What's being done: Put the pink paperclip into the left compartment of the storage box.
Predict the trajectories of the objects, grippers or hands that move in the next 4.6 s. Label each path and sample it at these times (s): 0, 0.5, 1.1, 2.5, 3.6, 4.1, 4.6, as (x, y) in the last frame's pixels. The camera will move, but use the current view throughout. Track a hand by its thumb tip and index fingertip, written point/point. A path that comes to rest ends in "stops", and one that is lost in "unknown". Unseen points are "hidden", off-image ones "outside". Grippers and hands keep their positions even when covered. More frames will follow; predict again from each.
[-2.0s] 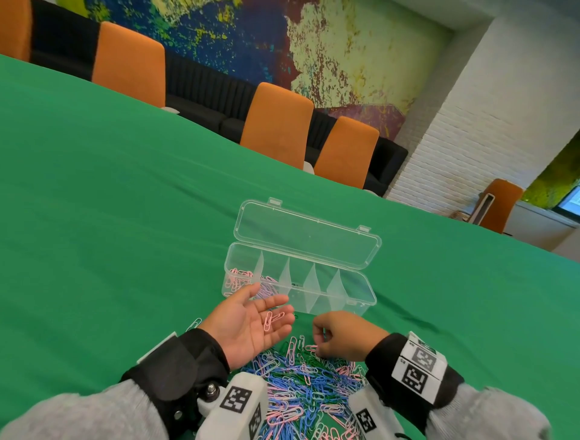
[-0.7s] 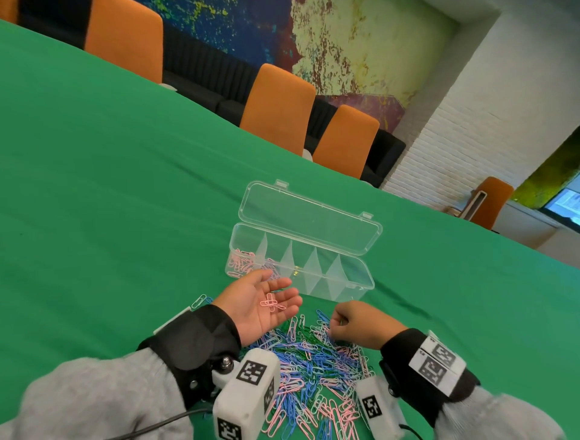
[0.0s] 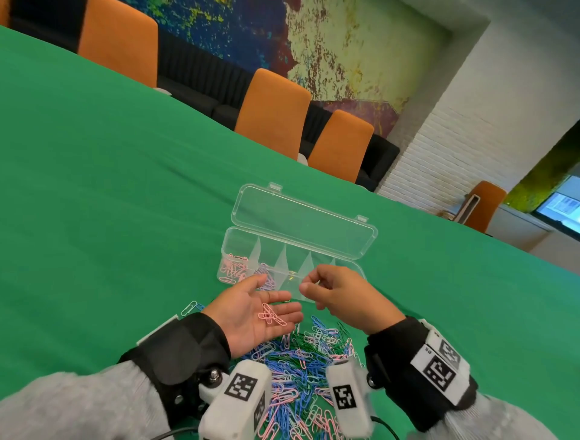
bunch of pink paperclips: (271, 315) (267, 315) (261, 314) (261, 314) (267, 316) (263, 306) (262, 307)
left hand: (269, 278)/(294, 300) (269, 283)/(279, 291) (273, 288)/(288, 292) (274, 289)/(287, 293) (269, 280)/(297, 300) (255, 270)/(290, 289) (258, 270)/(290, 288)
right hand: (297, 283)/(303, 290) (358, 346)/(359, 348) (345, 336)/(356, 342) (350, 348)/(352, 347) (330, 286)/(323, 278) (341, 305)/(339, 301) (357, 368)/(356, 361)

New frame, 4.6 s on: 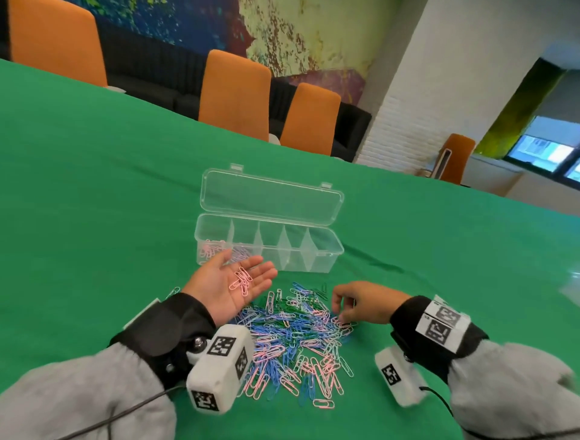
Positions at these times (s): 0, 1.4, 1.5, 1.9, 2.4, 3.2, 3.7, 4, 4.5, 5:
bunch of pink paperclips: (241, 280) (238, 284) (239, 285) (245, 287) (230, 275) (231, 280) (238, 283) (239, 286) (238, 288) (232, 283)
small pink paperclip: hidden (345, 318) (345, 318) (338, 296) hidden hidden hidden hidden hidden hidden
small pink paperclip: hidden hidden hidden hidden hidden hidden hidden (315, 294) (272, 258) hidden
left hand: (232, 248)/(264, 259) (238, 260)/(252, 262) (238, 259)/(254, 261) (243, 258)/(268, 266) (240, 253)/(245, 258) (231, 252)/(249, 253) (238, 252)/(263, 257) (243, 256)/(266, 261) (242, 258)/(263, 263) (234, 256)/(253, 257)
right hand: (337, 319)/(335, 313) (349, 318)/(346, 312) (348, 318)/(348, 313) (344, 299)/(342, 295) (297, 260)/(292, 248) (328, 315)/(320, 308) (318, 308)/(321, 304) (318, 299)/(324, 295) (278, 262)/(282, 265) (333, 315)/(329, 309)

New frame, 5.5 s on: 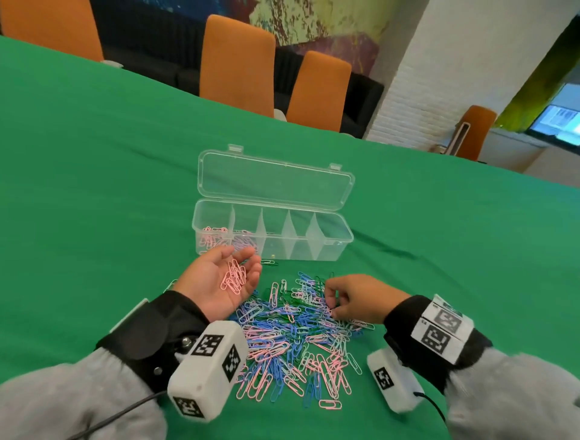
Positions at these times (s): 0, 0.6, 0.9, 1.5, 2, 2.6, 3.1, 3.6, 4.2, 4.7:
bunch of pink paperclips: (234, 277) (239, 281) (239, 280) (235, 278) (234, 276) (236, 276) (240, 280) (240, 278) (247, 278) hidden
small pink paperclip: hidden hidden hidden hidden hidden hidden (325, 293) (301, 282) hidden hidden
left hand: (235, 247)/(255, 250) (242, 250)/(262, 255) (241, 250)/(261, 254) (240, 250)/(258, 253) (241, 249)/(257, 252) (242, 248)/(260, 252) (246, 251)/(264, 255) (246, 250)/(263, 255) (240, 246)/(273, 252) (240, 243)/(229, 259)
right hand: (332, 312)/(331, 306) (329, 307)/(328, 306) (327, 280)/(327, 284) (322, 305)/(322, 300) (325, 298)/(327, 292) (314, 284)/(312, 279) (327, 294)/(332, 291) (309, 287)/(305, 280) (266, 244)/(264, 236) (334, 276)/(332, 278)

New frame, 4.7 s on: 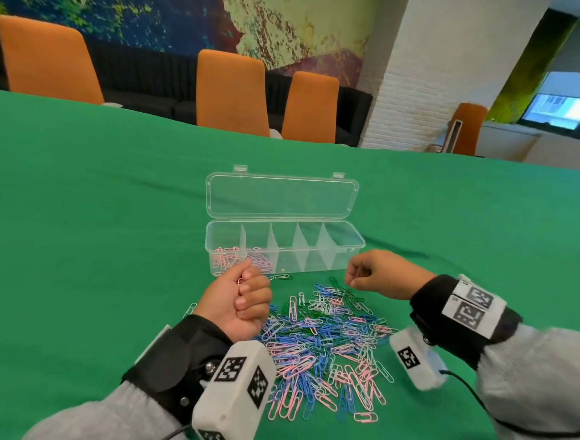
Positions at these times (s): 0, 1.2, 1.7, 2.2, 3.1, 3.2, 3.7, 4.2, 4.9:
bunch of pink paperclips: hidden (263, 297) (255, 296) (257, 297) (198, 204) (205, 199) (235, 258) stops
left hand: (254, 260)/(246, 276) (261, 266)/(286, 269) (255, 264)/(278, 267) (259, 266)/(276, 269) (188, 179)/(196, 199) (192, 174)/(206, 192) (218, 194)/(229, 195) (218, 199)/(222, 180) (209, 234)/(210, 219)
right hand: (351, 284)/(349, 285) (338, 288)/(333, 287) (346, 293)/(347, 297) (311, 262)/(310, 262) (426, 276)/(408, 276) (439, 276)/(412, 273) (462, 280)/(412, 270) (460, 278)/(412, 269) (388, 299)/(389, 294)

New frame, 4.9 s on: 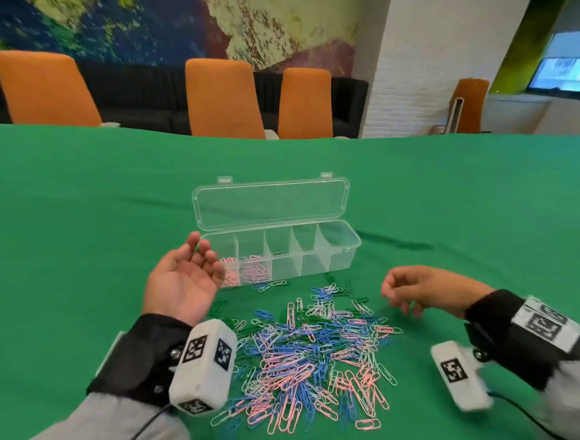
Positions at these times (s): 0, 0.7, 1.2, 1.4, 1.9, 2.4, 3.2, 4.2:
pink paperclip: hidden (360, 283) (291, 253) (271, 252) (255, 267) (253, 292) (247, 298) (246, 299)
white paperclip: hidden hidden (291, 251) (272, 251) (259, 263) (286, 234) hidden hidden
left hand: (189, 255)/(194, 237) (241, 266)/(251, 263) (247, 272)/(261, 268) (255, 269)/(270, 263) (246, 261)/(276, 266) (266, 268)/(273, 274) (246, 271)/(257, 266) (245, 267)/(256, 263)
right hand: (387, 297)/(388, 293) (364, 288)/(361, 289) (291, 250)/(291, 250) (278, 243)/(279, 239) (265, 260)/(266, 258) (292, 226)/(293, 229) (328, 290)/(324, 285) (337, 294)/(340, 291)

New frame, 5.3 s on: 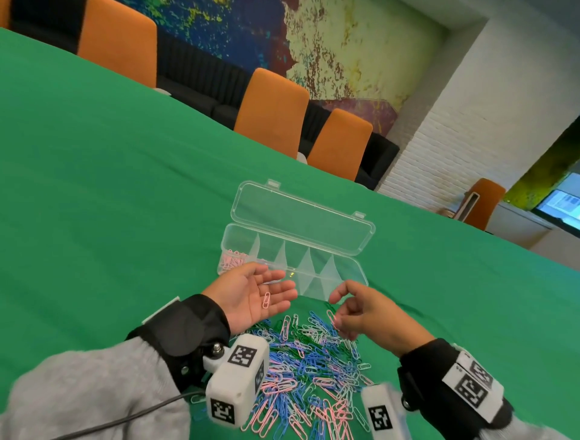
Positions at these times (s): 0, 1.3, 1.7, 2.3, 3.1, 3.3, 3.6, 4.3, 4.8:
pink paperclip: (266, 300) (250, 295) (249, 295) (248, 295) (251, 298) (250, 297) (257, 304) (250, 299) (245, 294)
pink paperclip: (332, 318) (259, 296) (256, 297) (255, 297) (259, 300) (258, 298) (265, 307) (257, 301) (250, 298)
left hand: (270, 268)/(287, 277) (263, 269)/(271, 272) (260, 268)/(270, 271) (260, 268)/(269, 271) (264, 273)/(274, 275) (263, 272)/(274, 274) (270, 276)/(283, 284) (254, 261)/(248, 272) (252, 265)/(261, 272)
right hand: (335, 322)/(332, 305) (319, 334)/(317, 331) (306, 348)/(296, 341) (321, 329)/(323, 331) (319, 340)/(328, 340) (312, 338)/(322, 341) (311, 312)/(318, 314) (303, 334)/(298, 334) (282, 337)/(288, 335)

